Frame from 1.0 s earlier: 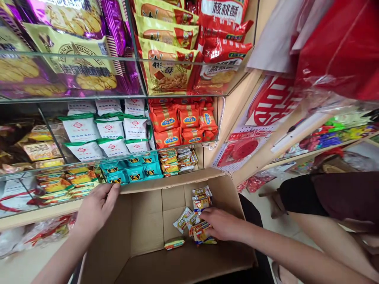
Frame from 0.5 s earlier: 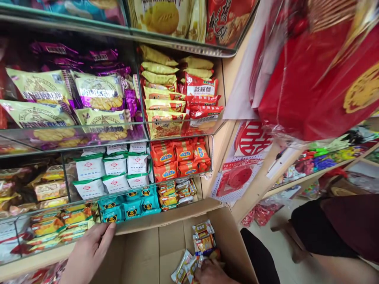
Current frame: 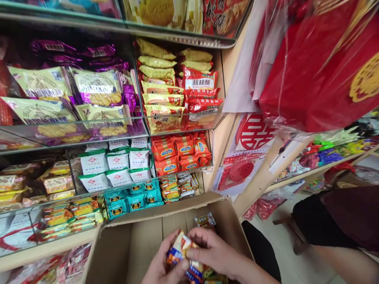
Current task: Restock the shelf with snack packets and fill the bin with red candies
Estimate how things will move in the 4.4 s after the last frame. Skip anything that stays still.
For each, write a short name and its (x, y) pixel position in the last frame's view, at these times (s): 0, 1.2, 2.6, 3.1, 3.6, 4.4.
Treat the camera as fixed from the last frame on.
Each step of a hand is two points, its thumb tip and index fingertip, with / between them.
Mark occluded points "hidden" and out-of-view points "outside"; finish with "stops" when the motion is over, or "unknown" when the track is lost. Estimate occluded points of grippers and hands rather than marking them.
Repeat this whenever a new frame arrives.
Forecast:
bunch of orange and blue snack packets: (185, 256) (156, 249) (132, 264) (115, 245) (117, 248) (129, 258)
small silver snack packet: hidden (201, 231) (191, 189) (182, 183) (184, 182) hidden
small silver snack packet: (185, 254) (185, 254) (185, 254) (185, 254) (185, 254) (193, 260)
left hand: (185, 255)/(180, 231) (154, 243)/(154, 240) (130, 245)/(132, 237) (109, 230)/(112, 226) (110, 229)/(113, 224) (130, 251)/(128, 239)
right hand: (188, 253)/(186, 246) (201, 230)/(198, 225) (195, 192)/(193, 188) (184, 182)/(181, 181) (186, 185)/(185, 182) (194, 265)/(194, 258)

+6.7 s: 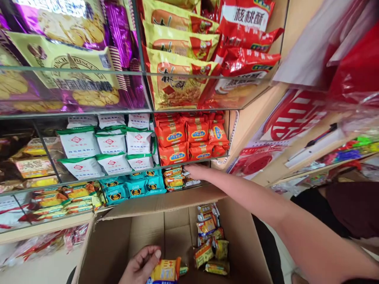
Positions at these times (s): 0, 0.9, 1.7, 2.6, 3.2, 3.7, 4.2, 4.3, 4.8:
bunch of orange and blue snack packets: (164, 271) (148, 283) (118, 225) (119, 223) (186, 271) (191, 282) (156, 260) (156, 257) (163, 250)
small silver snack packet: (207, 210) hidden (193, 176) (189, 175) hidden hidden hidden hidden hidden
silver and gold snack packet: hidden hidden (208, 226) (208, 226) (208, 226) (208, 226) (201, 224) (200, 224) (197, 223)
left hand: (160, 254)/(161, 255) (148, 258)/(149, 255) (105, 217)/(105, 212) (107, 216)/(108, 213) (169, 243)/(171, 239) (194, 267)/(184, 247) (158, 249)/(150, 241) (157, 249)/(150, 240) (161, 244)/(152, 228)

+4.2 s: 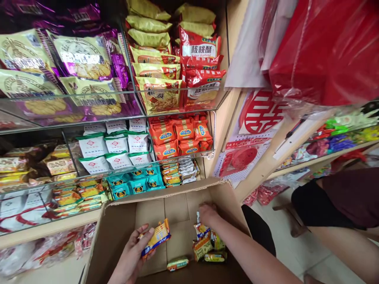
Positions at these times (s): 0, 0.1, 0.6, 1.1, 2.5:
bunch of orange and blue snack packets: (156, 238) (155, 236) (161, 229) (163, 235) (177, 283)
silver and gold snack packet: (200, 216) (199, 216) (196, 215) (190, 214) (172, 223)
left hand: (157, 228)/(150, 224) (157, 229)/(151, 224) (159, 222)/(152, 214) (162, 226)/(158, 223) outside/(185, 236)

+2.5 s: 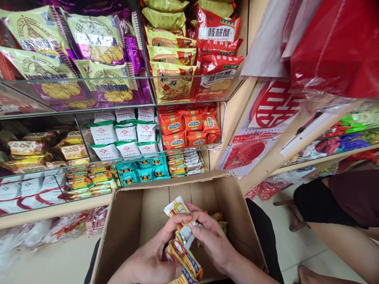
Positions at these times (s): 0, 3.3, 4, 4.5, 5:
bunch of orange and blue snack packets: (185, 262) (131, 199) (148, 229) (161, 219) (172, 243)
silver and yellow snack packet: hidden hidden hidden (196, 212) (187, 211)
left hand: (183, 269)/(192, 221) (130, 200)/(132, 190) (146, 224)/(146, 215) (157, 212)/(155, 200) (169, 233)/(176, 208)

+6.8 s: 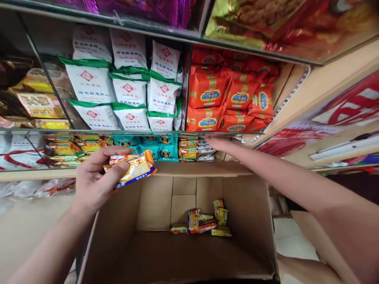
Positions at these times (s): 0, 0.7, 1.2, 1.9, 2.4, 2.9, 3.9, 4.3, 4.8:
bunch of orange and blue snack packets: (133, 168) (142, 200) (151, 250) (177, 249) (174, 238) (173, 229) (206, 228) (215, 232) (204, 211)
yellow and green snack packet: (179, 229) (174, 234) (184, 208) (223, 159) (195, 143) hidden hidden hidden hidden
left hand: (128, 162)/(127, 153) (128, 196)/(124, 179) (159, 223)/(160, 212) (180, 219)/(180, 206) unknown
right hand: (206, 140)/(207, 137) (179, 236)/(177, 233) (188, 202)/(179, 193) (224, 171)/(221, 158) (192, 137)/(192, 136) (189, 135)/(189, 133) (212, 241)/(209, 213) (226, 247)/(218, 213) (236, 214)/(229, 204)

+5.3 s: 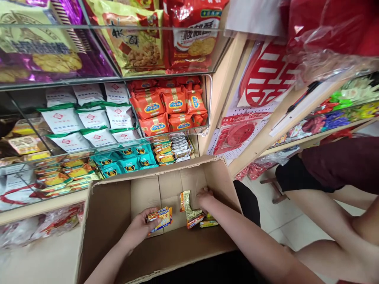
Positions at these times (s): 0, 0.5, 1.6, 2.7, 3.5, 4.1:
bunch of orange and blue snack packets: (160, 219) (170, 226) (167, 226) (164, 230) stops
yellow and green snack packet: (200, 202) (192, 199) (185, 199) (189, 152) (167, 152) (158, 180)
left hand: (163, 221)/(161, 211) (170, 220)/(169, 213) (166, 208)/(162, 203) (127, 181)/(129, 177) (117, 176)/(118, 179) (147, 196)/(145, 181)

